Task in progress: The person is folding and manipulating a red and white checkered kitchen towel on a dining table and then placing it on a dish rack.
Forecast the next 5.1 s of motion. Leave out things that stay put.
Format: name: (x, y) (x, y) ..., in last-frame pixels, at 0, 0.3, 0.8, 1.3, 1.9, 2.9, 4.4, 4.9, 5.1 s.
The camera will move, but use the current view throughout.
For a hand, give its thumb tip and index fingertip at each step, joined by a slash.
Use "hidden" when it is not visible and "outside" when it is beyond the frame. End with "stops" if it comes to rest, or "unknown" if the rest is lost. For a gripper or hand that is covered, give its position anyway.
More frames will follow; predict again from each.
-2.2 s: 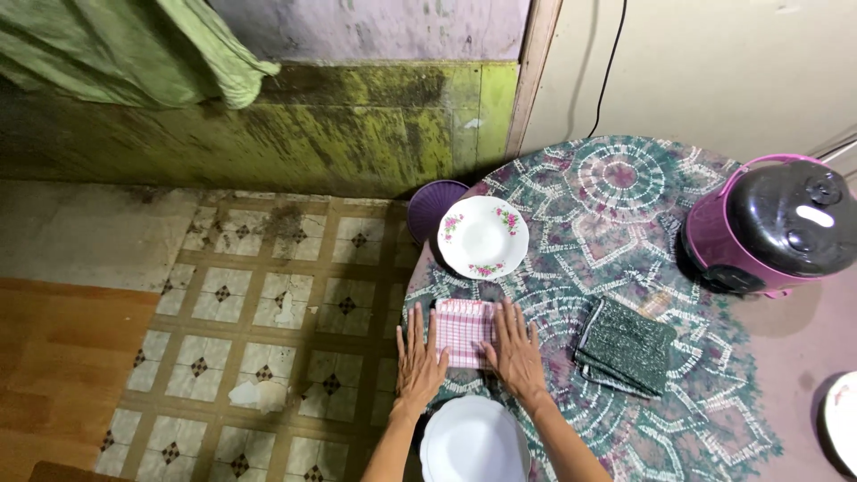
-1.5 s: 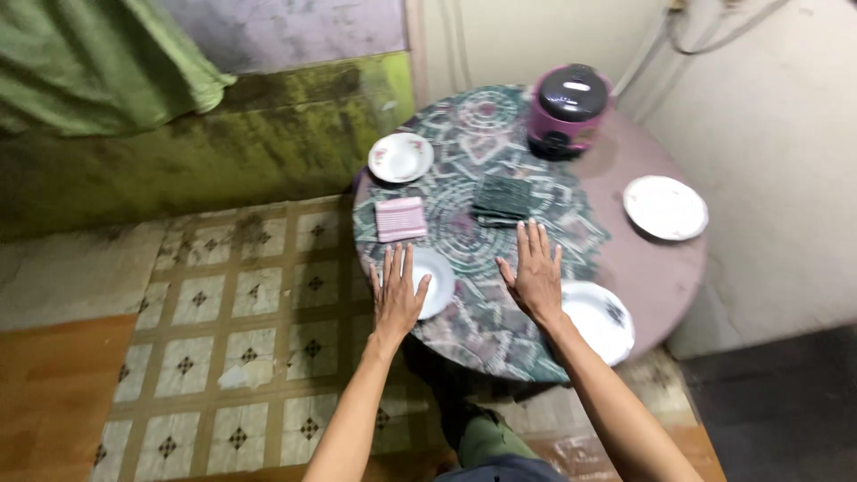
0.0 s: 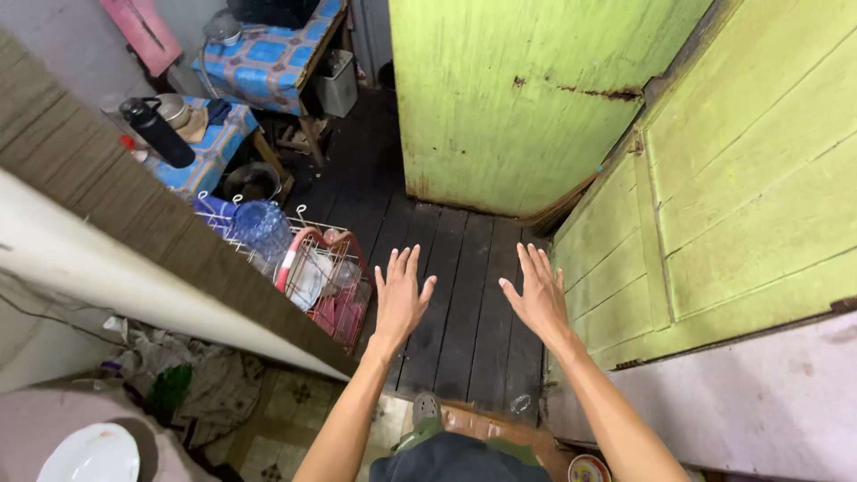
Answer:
red and white checkered kitchen towel: hidden (147, 205) (147, 205) (147, 205) (147, 205) (102, 217) (469, 255) (471, 411) outside
left hand: (434, 279)/(414, 246) (452, 220)/(436, 193) (435, 186)/(415, 170) (355, 152)/(331, 143) (213, 172)/(185, 177) (114, 223)/(116, 230) (484, 271)/(484, 280) (482, 450)/(480, 462) outside
right hand: (502, 282)/(523, 245) (505, 218)/(524, 186) (484, 193)/(489, 166) (405, 154)/(400, 134) (223, 156)/(204, 153) (92, 208)/(87, 211) (401, 267)/(407, 270) outside outside

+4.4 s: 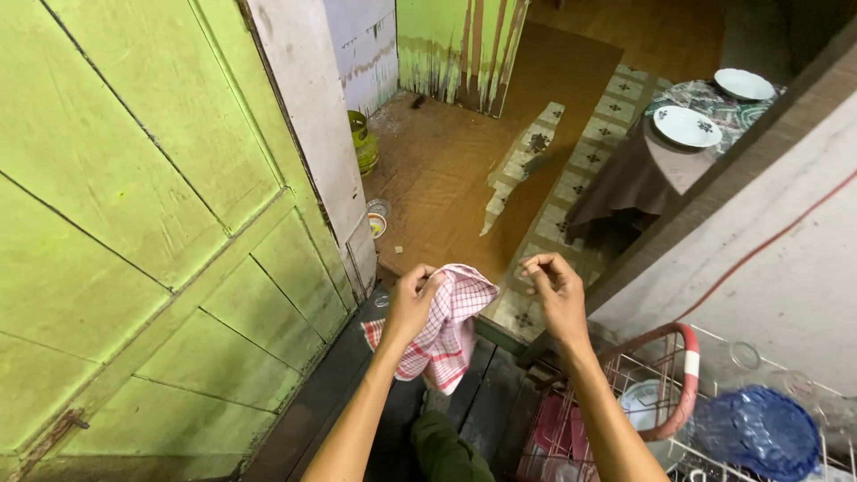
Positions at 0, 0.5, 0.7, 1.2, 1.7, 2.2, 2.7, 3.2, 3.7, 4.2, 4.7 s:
red and white checkered kitchen towel: (442, 328) (467, 199) (505, 142) (537, 120) (551, 67) (576, 25) (591, 35) (681, 24) (735, 46) (708, 100) (638, 133)
left hand: (438, 274)/(438, 277) (472, 151)/(473, 152) (490, 121)/(487, 115) (529, 93)/(525, 101) (564, 49)/(565, 51) (591, 6)/(590, 10) (617, 12)/(614, 18) outside/(675, 3) (775, 8)/(780, 8) (736, 67)/(743, 79) (736, 100)/(742, 107)
right hand: (533, 267)/(526, 266) (494, 166)/(492, 170) (522, 121)/(520, 119) (578, 101)/(576, 102) (569, 65)/(570, 62) (584, 33)/(597, 31) (608, 18)/(617, 10) (720, 30)/(727, 26) (738, 73)/(747, 78) (725, 133)/(724, 141) (596, 167)/(600, 179)

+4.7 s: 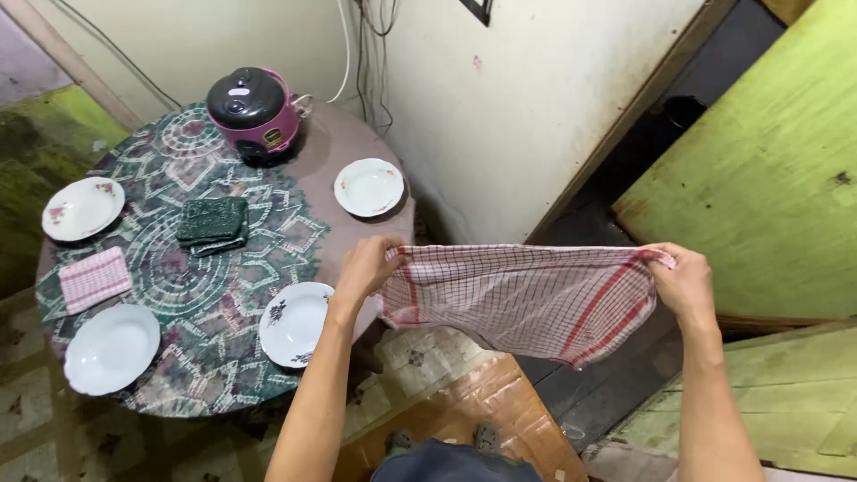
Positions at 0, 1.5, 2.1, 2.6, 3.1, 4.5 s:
red and white checkered kitchen towel: (522, 297) (615, 282) (544, 273) (539, 279) (574, 280) (578, 297)
left hand: (405, 254)/(402, 248) (541, 286)/(535, 271) (400, 259)/(392, 246) (434, 207)/(436, 215) (453, 182)/(450, 189) (550, 249)/(557, 240)
right hand: (647, 257)/(645, 249) (712, 204)/(697, 205) (702, 226)/(696, 222) (662, 254)/(654, 256) (730, 245)/(727, 246) (626, 260)/(620, 255)

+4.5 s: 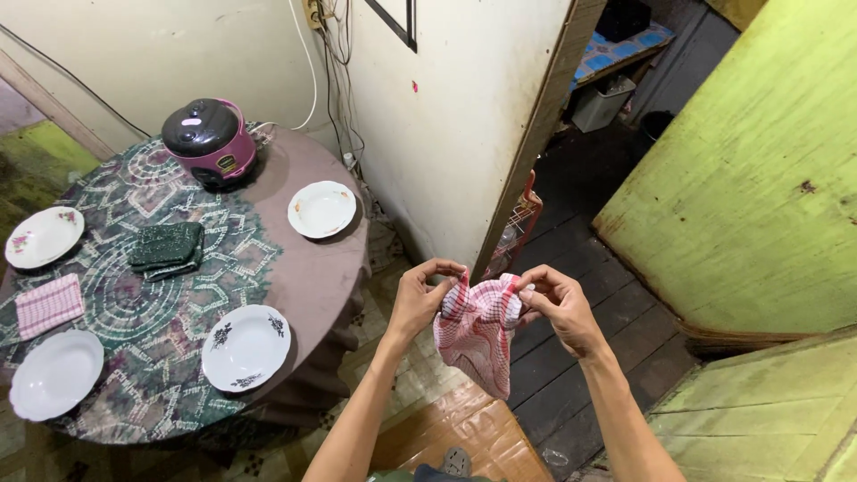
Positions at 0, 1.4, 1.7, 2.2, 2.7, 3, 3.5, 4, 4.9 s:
red and white checkered kitchen towel: (478, 328) (408, 324) (435, 318) (480, 313) (469, 314) (448, 314) (437, 312) (461, 310) (507, 290)
left hand: (455, 279)/(462, 269) (421, 272)/(426, 270) (450, 271)/(449, 267) (481, 280)/(475, 262) (465, 273)/(465, 268) (449, 275)/(449, 266) (441, 277)/(438, 270) (443, 288)/(449, 280) (399, 308)/(401, 289)
right hand: (524, 291)/(520, 286) (430, 281)/(434, 276) (456, 274)/(458, 270) (484, 265)/(484, 262) (477, 267)/(476, 261) (461, 270)/(462, 260) (452, 269)/(453, 265) (480, 266)/(480, 262) (637, 248)/(642, 243)

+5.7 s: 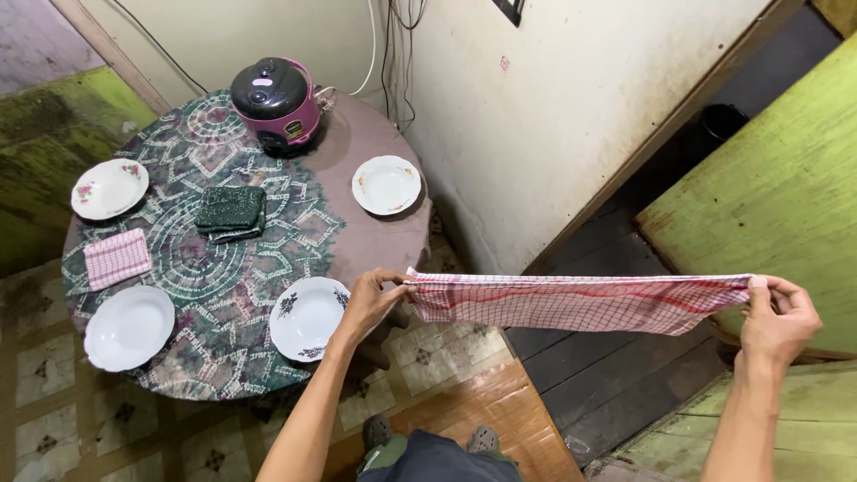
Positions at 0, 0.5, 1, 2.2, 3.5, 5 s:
red and white checkered kitchen towel: (573, 303) (565, 299) (555, 306) (544, 302) (461, 332) (516, 306)
left hand: (411, 287)/(411, 280) (408, 268)/(413, 259) (411, 263)/(415, 257) (390, 259)/(383, 238) (472, 289)/(472, 279) (446, 291)/(446, 280)
right hand: (753, 281)/(757, 281) (743, 286)/(749, 285) (733, 287)/(738, 286) (713, 275)/(719, 273) (477, 307)/(469, 276) (587, 287)/(586, 282)

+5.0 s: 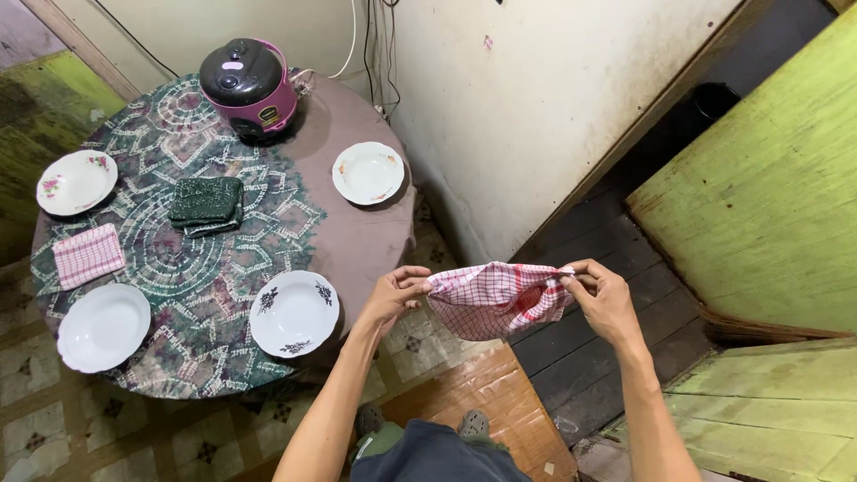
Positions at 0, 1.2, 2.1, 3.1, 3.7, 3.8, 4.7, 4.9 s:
red and white checkered kitchen towel: (495, 299) (583, 330) (513, 353) (573, 331) (650, 356) (669, 359) (619, 322) (539, 314)
left hand: (426, 284)/(427, 273) (518, 326)/(504, 309) (442, 288)/(444, 281) (401, 293)/(402, 286) (520, 364)/(526, 313) (537, 352)/(538, 308) (523, 293)/(524, 281) (530, 310)/(530, 295)
right hand: (565, 278)/(564, 273) (645, 309)/(638, 301) (616, 314)/(615, 310) (713, 317)/(712, 313) (806, 317)/(803, 312) (843, 324)/(842, 316) (715, 300)/(708, 295) (575, 323)/(569, 315)

